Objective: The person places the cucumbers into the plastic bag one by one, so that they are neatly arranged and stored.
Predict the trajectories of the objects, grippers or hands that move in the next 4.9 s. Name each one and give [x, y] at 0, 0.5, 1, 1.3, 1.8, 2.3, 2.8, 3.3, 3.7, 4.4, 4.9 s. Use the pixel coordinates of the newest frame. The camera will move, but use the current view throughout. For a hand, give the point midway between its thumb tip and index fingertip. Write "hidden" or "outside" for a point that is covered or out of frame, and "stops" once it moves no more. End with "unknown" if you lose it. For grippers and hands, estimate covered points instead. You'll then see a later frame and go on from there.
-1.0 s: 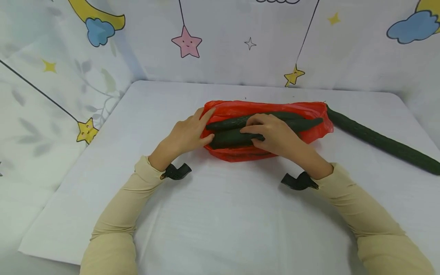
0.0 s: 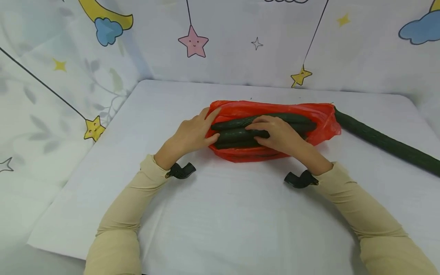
right hand: [253, 135] [256, 134] [267, 133] [272, 129] [281, 128] [304, 124] [331, 117] [353, 113] [364, 118] [370, 129] [374, 134]

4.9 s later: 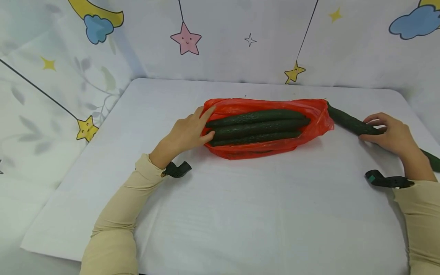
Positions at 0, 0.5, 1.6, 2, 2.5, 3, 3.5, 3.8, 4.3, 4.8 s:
long dark green cucumber: [385, 138] [385, 135] [386, 120] [386, 117] [375, 116] [366, 115] [343, 116] [325, 116] [299, 117] [278, 117]
right hand: [366, 129] [364, 127] [371, 114] [371, 111] [364, 111] [353, 113] [324, 113] [308, 115] [284, 118] [265, 120]

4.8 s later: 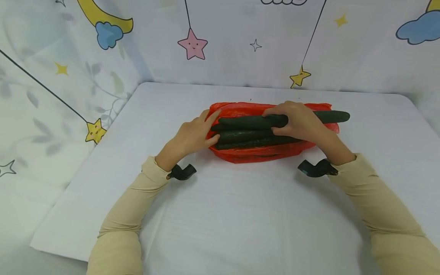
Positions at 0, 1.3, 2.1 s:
long dark green cucumber: [283, 121] [266, 121] hidden
right hand: [271, 123] [254, 124] unknown

